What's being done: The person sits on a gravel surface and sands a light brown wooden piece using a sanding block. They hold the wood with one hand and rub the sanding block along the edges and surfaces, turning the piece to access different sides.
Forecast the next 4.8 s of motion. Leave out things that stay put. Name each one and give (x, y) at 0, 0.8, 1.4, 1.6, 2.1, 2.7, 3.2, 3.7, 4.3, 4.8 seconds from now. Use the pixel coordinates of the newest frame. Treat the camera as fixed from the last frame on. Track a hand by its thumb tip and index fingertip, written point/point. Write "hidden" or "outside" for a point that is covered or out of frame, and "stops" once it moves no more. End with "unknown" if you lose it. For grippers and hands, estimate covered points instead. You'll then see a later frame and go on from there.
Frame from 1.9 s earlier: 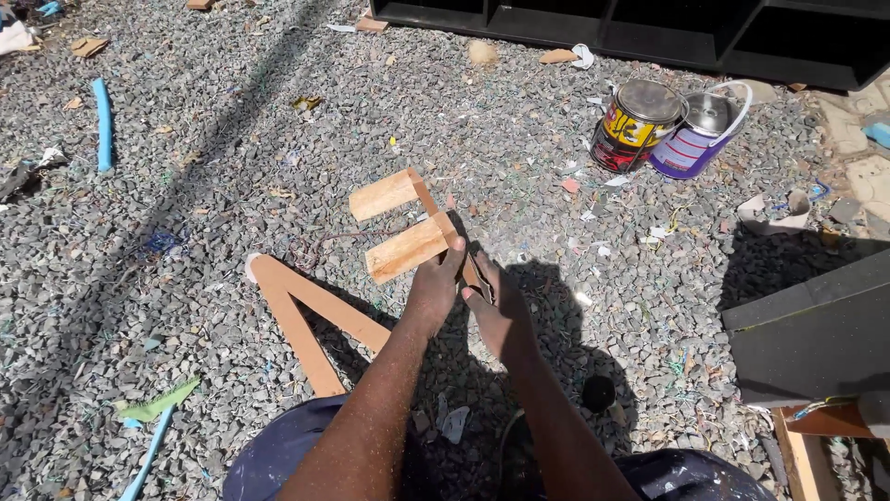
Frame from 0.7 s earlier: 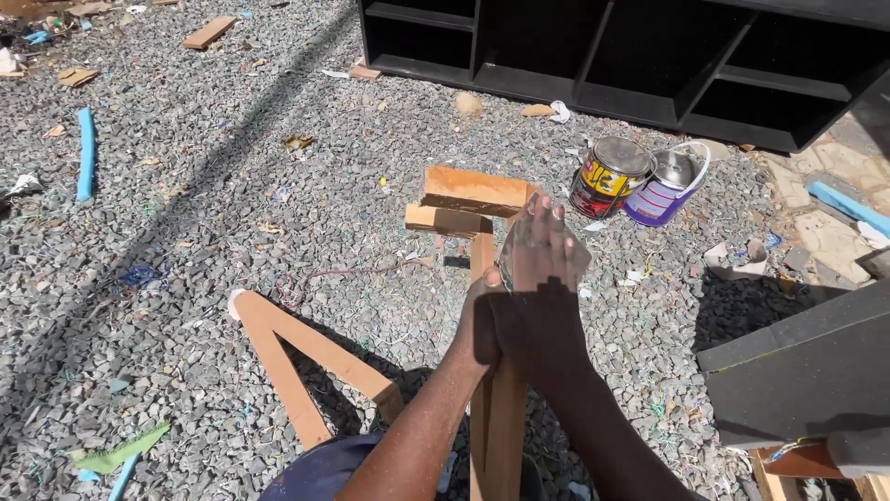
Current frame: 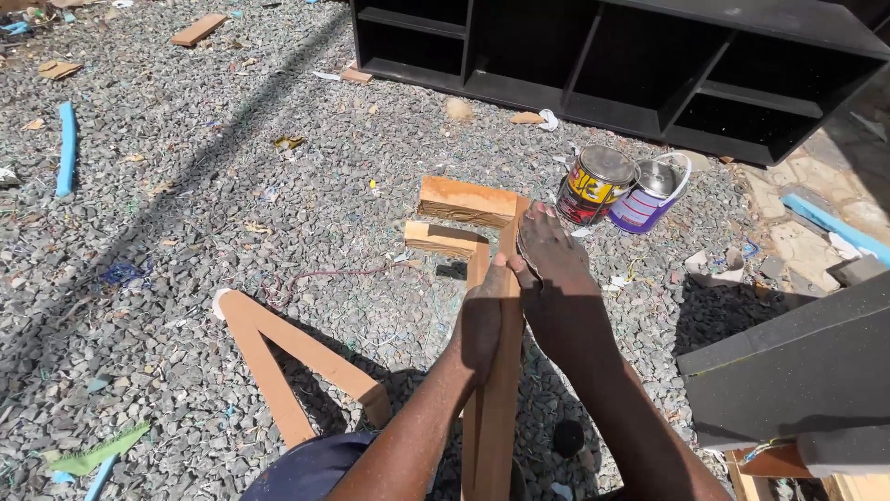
light brown V-shaped wooden piece: (498, 379) (475, 380) (483, 382) (505, 391) (480, 334) (479, 388) (494, 351) (521, 359) (491, 347) (488, 360)
dark sandpaper sanding block: (552, 248) (516, 351) (537, 311) (555, 251) (498, 350) (498, 318) (541, 286) (608, 285) (542, 333) (602, 278)
left hand: (505, 251)/(535, 300) (482, 264)/(504, 284) (489, 251)/(520, 294) (512, 260)/(541, 313) (470, 249)/(501, 282) (458, 241)/(464, 288) (497, 236)/(470, 282) (495, 289)/(505, 337) (481, 275)/(458, 315) (472, 276)/(480, 310)
right hand: (512, 256)/(518, 215) (482, 408)/(452, 345) (509, 362)/(492, 301) (521, 260)/(525, 222) (447, 392)/(458, 325) (466, 341)/(481, 281) (502, 289)/(534, 336) (632, 267)/(604, 291) (548, 397)/(496, 358) (601, 333)/(568, 291)

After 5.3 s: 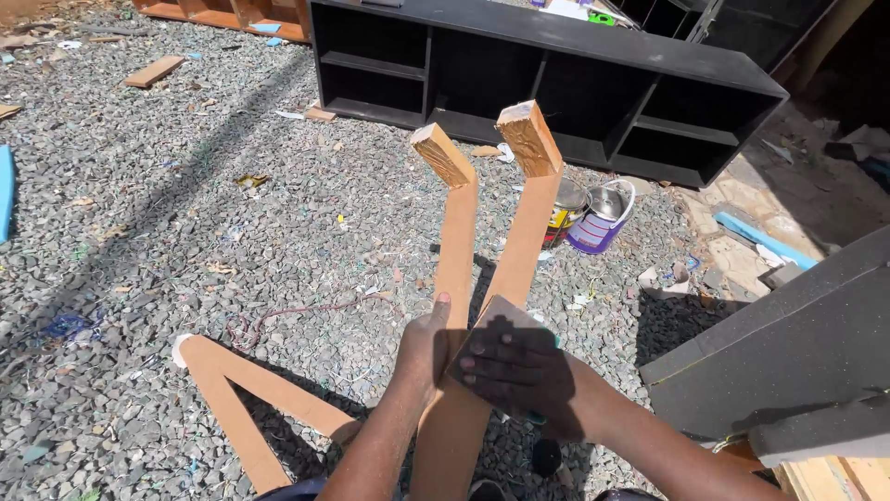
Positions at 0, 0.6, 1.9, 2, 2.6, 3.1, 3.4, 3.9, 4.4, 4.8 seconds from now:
light brown V-shaped wooden piece: (456, 390) (477, 387) (481, 319) (482, 315) (485, 314) (479, 340) (431, 335) (471, 358) (466, 360) (459, 348)
dark sandpaper sanding block: (502, 345) (538, 313) (530, 317) (532, 319) (539, 316) (526, 333) (473, 373) (494, 296) (494, 359) (481, 349)
left hand: (445, 293)/(441, 338) (464, 305)/(474, 331) (476, 295)/(475, 315) (474, 291)/(478, 311) (465, 294)/(441, 324) (504, 328)/(498, 324) (411, 269)/(403, 307) (465, 283)/(460, 324) (467, 289)/(444, 332) (451, 286)/(430, 333)
right hand: (517, 419)/(467, 384) (532, 357)/(508, 329) (485, 328)/(493, 298) (490, 320)/(498, 293) (532, 331)/(531, 291) (513, 331)/(502, 299) (466, 401)/(477, 341) (477, 296)/(484, 262) (491, 356)/(491, 329) (475, 370)/(484, 321)

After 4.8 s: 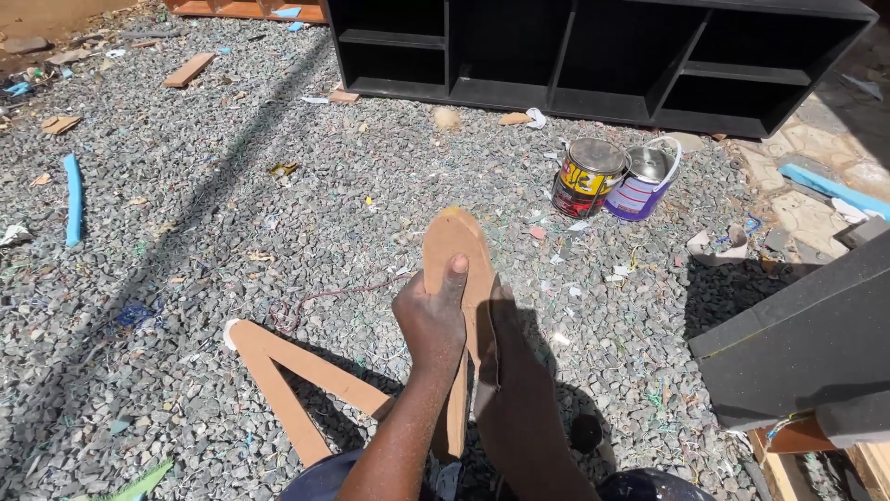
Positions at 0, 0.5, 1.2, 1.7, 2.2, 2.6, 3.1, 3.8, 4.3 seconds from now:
light brown V-shaped wooden piece: (473, 323) (474, 326) (496, 336) (494, 337) (484, 346) (492, 350) (477, 322) (470, 342) (471, 327)
dark sandpaper sanding block: (495, 323) (494, 309) (531, 259) (529, 303) (516, 306) (511, 273) (500, 321) (510, 292) (490, 312)
left hand: (462, 259)/(444, 308) (467, 261)/(448, 309) (502, 276)/(480, 317) (509, 297)/(501, 278) (488, 318)/(490, 295) (499, 315)/(498, 264) (452, 303)/(459, 267) (493, 314)/(491, 304) (474, 306)/(469, 281)
right hand: (488, 345)/(498, 294) (485, 352)/(482, 287) (511, 278)/(547, 220) (519, 299)/(535, 284) (494, 336)/(509, 278) (517, 289)/(518, 261) (489, 329)/(504, 297) (474, 318)/(491, 269) (473, 330)/(499, 282)

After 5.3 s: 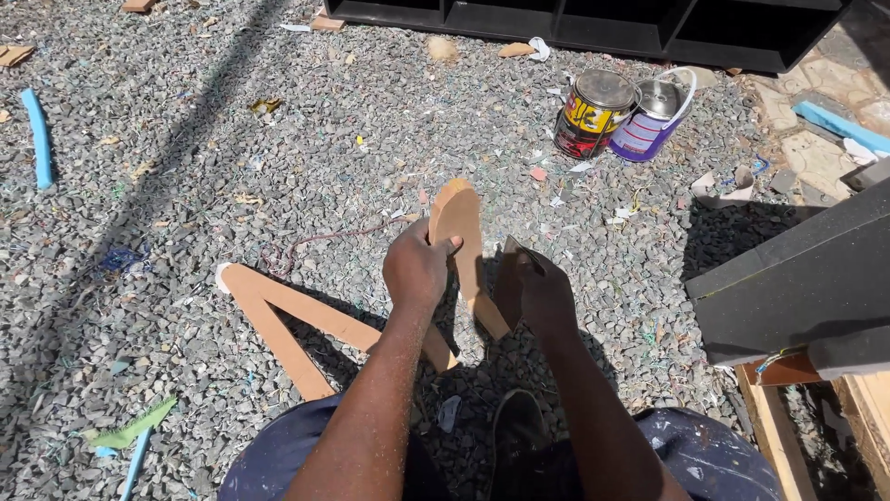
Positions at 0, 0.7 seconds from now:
light brown V-shaped wooden piece: (462, 257) (447, 286)
dark sandpaper sanding block: (512, 276) (488, 278)
left hand: (458, 238)/(439, 223) (450, 226)/(477, 257)
right hand: (522, 258)/(520, 251) (522, 277)/(521, 285)

